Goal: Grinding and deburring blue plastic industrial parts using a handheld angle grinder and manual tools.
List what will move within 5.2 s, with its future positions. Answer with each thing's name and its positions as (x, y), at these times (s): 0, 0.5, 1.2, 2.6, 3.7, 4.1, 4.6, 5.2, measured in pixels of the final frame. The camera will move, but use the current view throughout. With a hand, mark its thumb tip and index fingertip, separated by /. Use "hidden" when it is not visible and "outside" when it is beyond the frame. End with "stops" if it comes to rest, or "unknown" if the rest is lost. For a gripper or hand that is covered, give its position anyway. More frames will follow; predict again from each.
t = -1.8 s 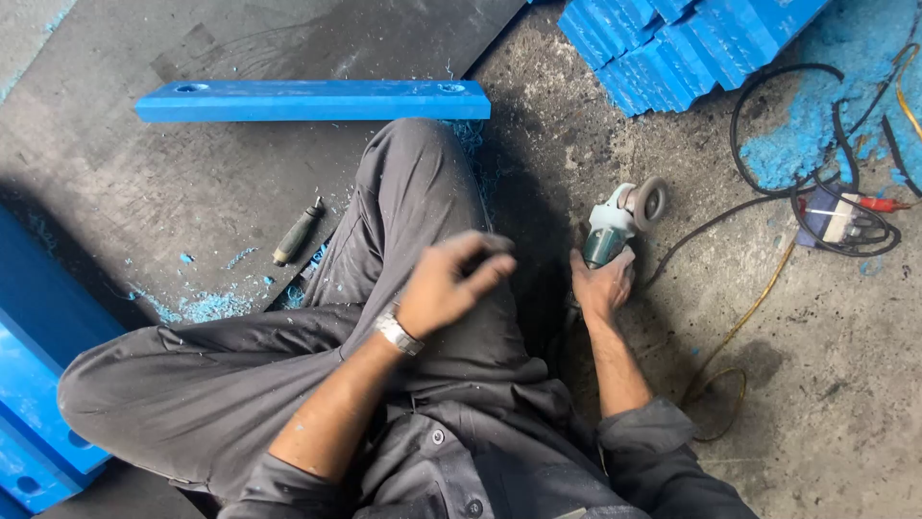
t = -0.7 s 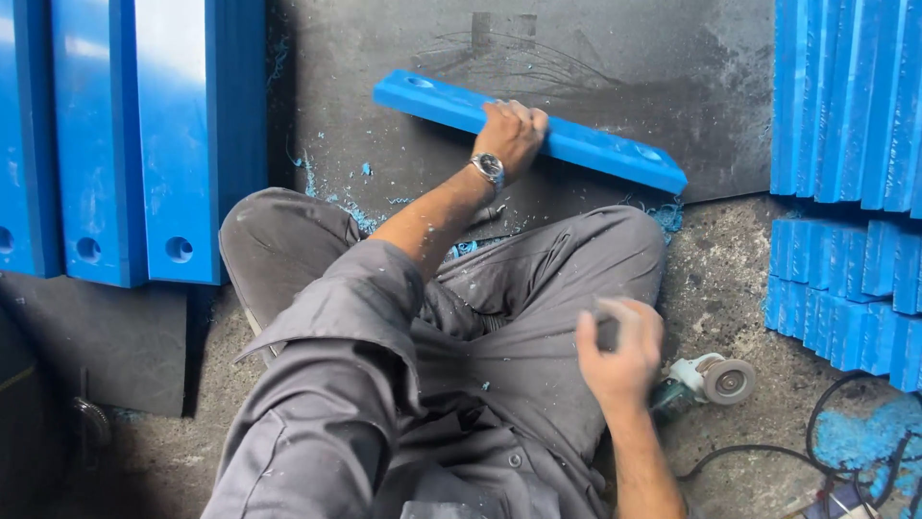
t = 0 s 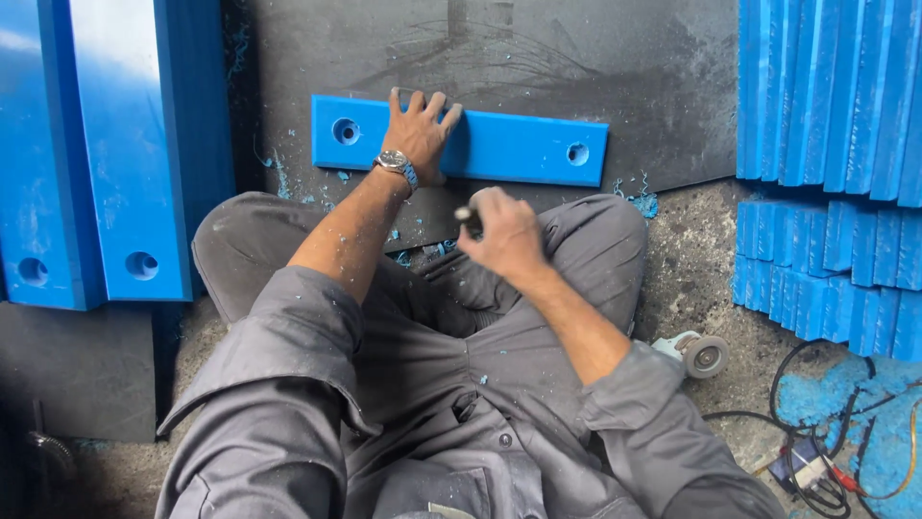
blue plastic bar with two holes: (460, 141) (423, 130) (421, 122) (458, 142) (559, 126) stops
handheld deburring tool: (468, 218) (582, 135) (579, 101) (628, 168) (484, 148) (482, 128) (476, 154) (526, 133)
left hand: (434, 180)/(457, 105) (482, 179)/(477, 93) (481, 170)/(481, 81) (471, 185)/(470, 102) (453, 193)/(435, 120) (455, 195)/(438, 122) (455, 176)/(441, 116) (456, 189)/(439, 116)
right hand: (464, 227)/(477, 207) (571, 142)/(581, 123) (568, 105)/(587, 99) (624, 186)/(627, 190) (476, 157)/(484, 141) (465, 138)/(484, 128) (465, 169)/(484, 166) (525, 123)/(540, 142)

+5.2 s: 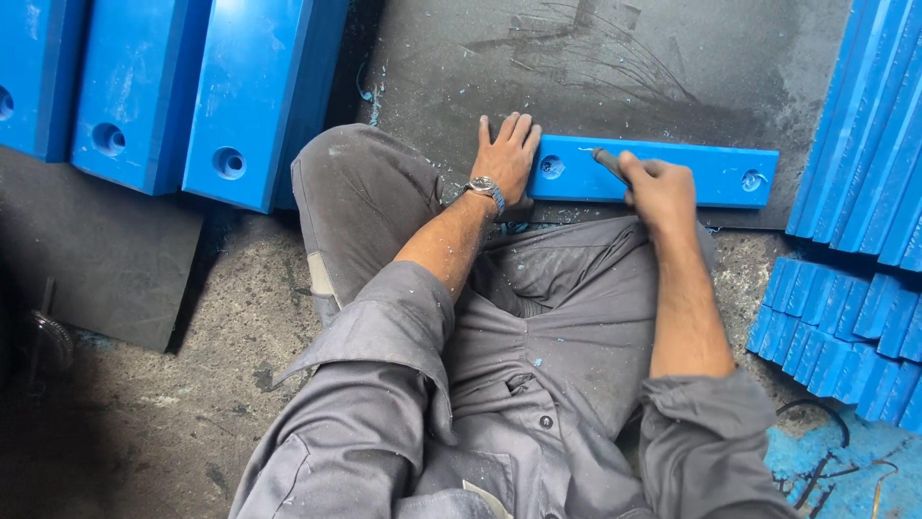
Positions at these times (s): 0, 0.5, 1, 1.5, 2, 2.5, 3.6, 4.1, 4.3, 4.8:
blue plastic bar with two holes: (653, 173) (654, 177) (661, 186) (588, 257) (259, 209) (212, 156) (268, 24) stops
handheld deburring tool: (612, 166) (692, 236) (652, 256) (588, 279) (331, 193) (346, 199) (558, 201) (567, 197) (569, 216) (569, 216)
left hand: (525, 198)/(537, 124) (563, 179)/(543, 174) (603, 225)/(556, 176) (557, 419)/(542, 363) (302, 430)/(210, 445) (233, 331)/(159, 311) (540, 248)/(555, 233) (527, 256)/(532, 242) (541, 266)/(558, 250) (641, 316)/(643, 293)
right hand: (623, 157)/(625, 178) (725, 247)/(691, 228) (696, 255)/(660, 246) (619, 250)/(589, 232) (283, 230)/(304, 223) (314, 247)/(308, 228) (563, 221)/(566, 201) (572, 214)/(583, 204) (520, 264)/(518, 253) (720, 371)/(746, 358)

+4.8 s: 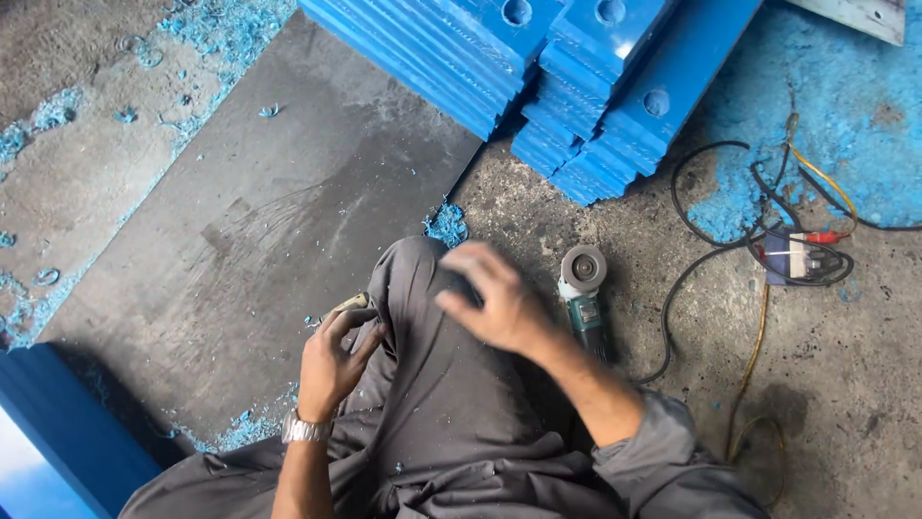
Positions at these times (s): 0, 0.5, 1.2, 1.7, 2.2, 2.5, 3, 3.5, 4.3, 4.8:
blue plastic bar with two holes: (697, 43) (699, 45) (553, 241) (235, 350) (102, 363) (127, 329) (244, 251) (277, 241) (142, 363) (130, 376)
green and white angle grinder: (583, 303) (583, 303) (583, 303) (583, 303) (583, 303) (583, 303) (590, 261) (582, 256) (400, 341) (374, 347)
left hand: (382, 327)/(370, 310) (452, 325)/(440, 310) (466, 236)/(526, 232) (300, 313)/(293, 262) (272, 340)/(215, 313) (270, 294)/(227, 280) (284, 276)/(259, 255) (284, 272)/(256, 257) (271, 314)/(228, 305) (277, 319)/(230, 312)
right hand: (441, 299)/(446, 262) (626, 138)/(653, 102) (493, 377)/(507, 347) (393, 437)/(359, 412) (289, 337)/(229, 322) (344, 326)/(339, 291) (585, 309)/(622, 294) (572, 292)/(608, 270) (455, 393)/(431, 325) (414, 386)/(414, 333)

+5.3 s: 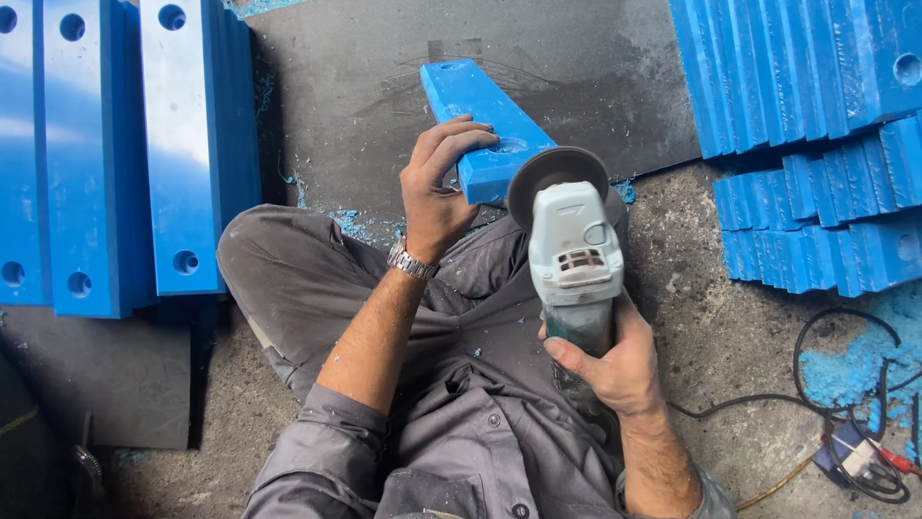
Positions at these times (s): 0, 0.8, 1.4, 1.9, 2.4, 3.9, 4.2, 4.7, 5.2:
blue plastic bar with two holes: (483, 123) (482, 124) (479, 123) (474, 125) (485, 128) (483, 148) stops
green and white angle grinder: (576, 281) (616, 283) (573, 282) (576, 278) (640, 289) (592, 368) (580, 365) (599, 368) (578, 362)
left hand: (501, 176)/(491, 140) (498, 174)/(490, 137) (501, 173)/(490, 139) (504, 178)/(493, 142) (507, 181)/(495, 145) (525, 241)/(518, 210) (531, 246)/(520, 213) (521, 243)/(514, 212) (524, 245)/(511, 211)
right hand: (549, 344)/(569, 293) (585, 337)/(592, 298) (550, 342)/(570, 293) (551, 339)/(564, 297) (608, 344)/(610, 302) (586, 424)/(583, 384) (574, 419)/(580, 375) (590, 426)/(589, 389) (571, 422)/(577, 376)

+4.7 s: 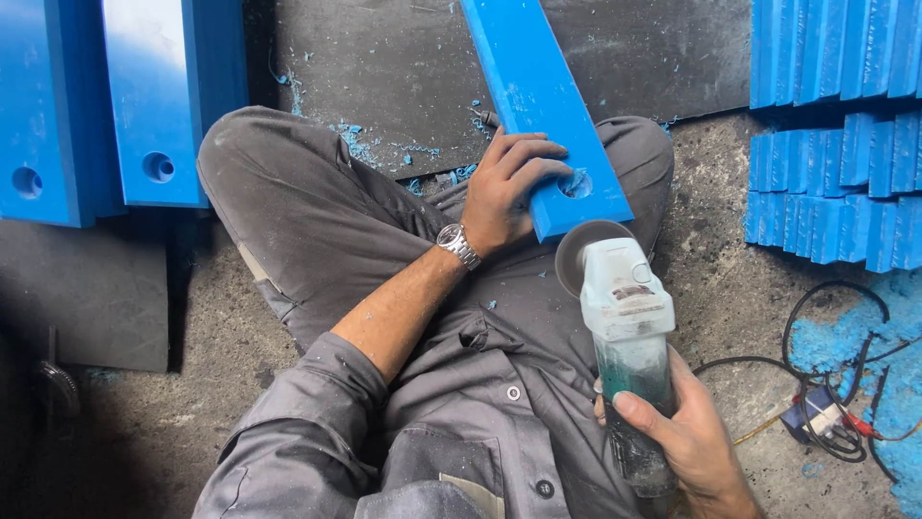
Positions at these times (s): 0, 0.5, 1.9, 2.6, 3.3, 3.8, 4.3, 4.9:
blue plastic bar with two holes: (536, 84) (537, 83) (524, 59) (488, 69) (488, 73) (485, 72) (481, 70) (517, 70)
green and white angle grinder: (628, 343) (608, 336) (718, 270) (683, 107) (668, 103) (538, 108) (630, 96) (628, 107)
left hand: (563, 203)/(566, 169) (566, 206)/(564, 168) (399, 96)/(375, 59) (347, 101)/(352, 70) (347, 105)/(353, 73) (345, 102)/(352, 69) (345, 104)/(352, 72) (379, 106)/(385, 71)
right hand: (617, 400)/(611, 361) (597, 394)/(599, 346) (700, 318)/(678, 290) (655, 139)/(676, 122) (641, 135)/(668, 113) (525, 147)/(555, 100) (604, 127)/(633, 107) (601, 135)/(619, 120)

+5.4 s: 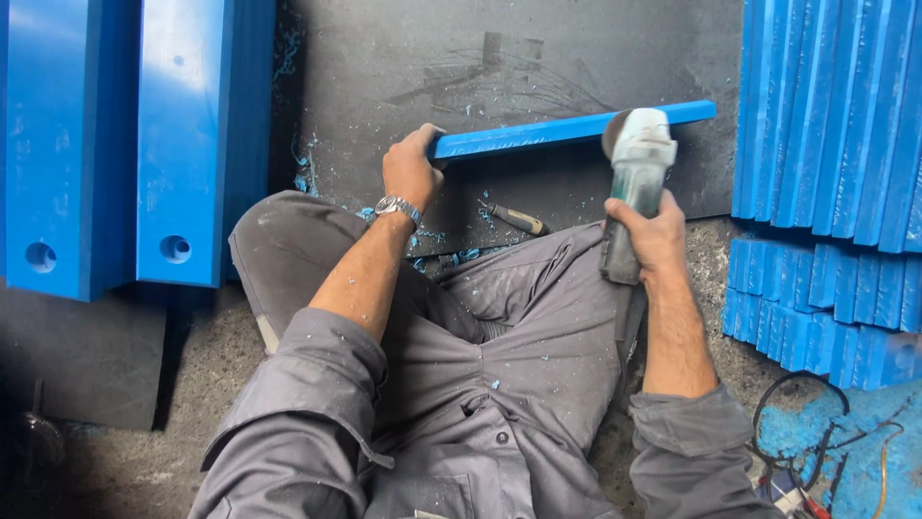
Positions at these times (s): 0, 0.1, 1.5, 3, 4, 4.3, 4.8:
blue plastic bar with two holes: (573, 130) (572, 127) (581, 120) (579, 116) (577, 120) (583, 119) (587, 117)
green and white angle grinder: (637, 182) (649, 178) (583, 183) (516, 195) (643, 179) (555, 199) (487, 194)
right hand: (610, 204)/(629, 190) (620, 198)/(639, 187) (550, 213)/(581, 187) (495, 239)/(521, 191) (605, 199)/(638, 179) (543, 225)/(558, 196) (470, 220)/(489, 182)

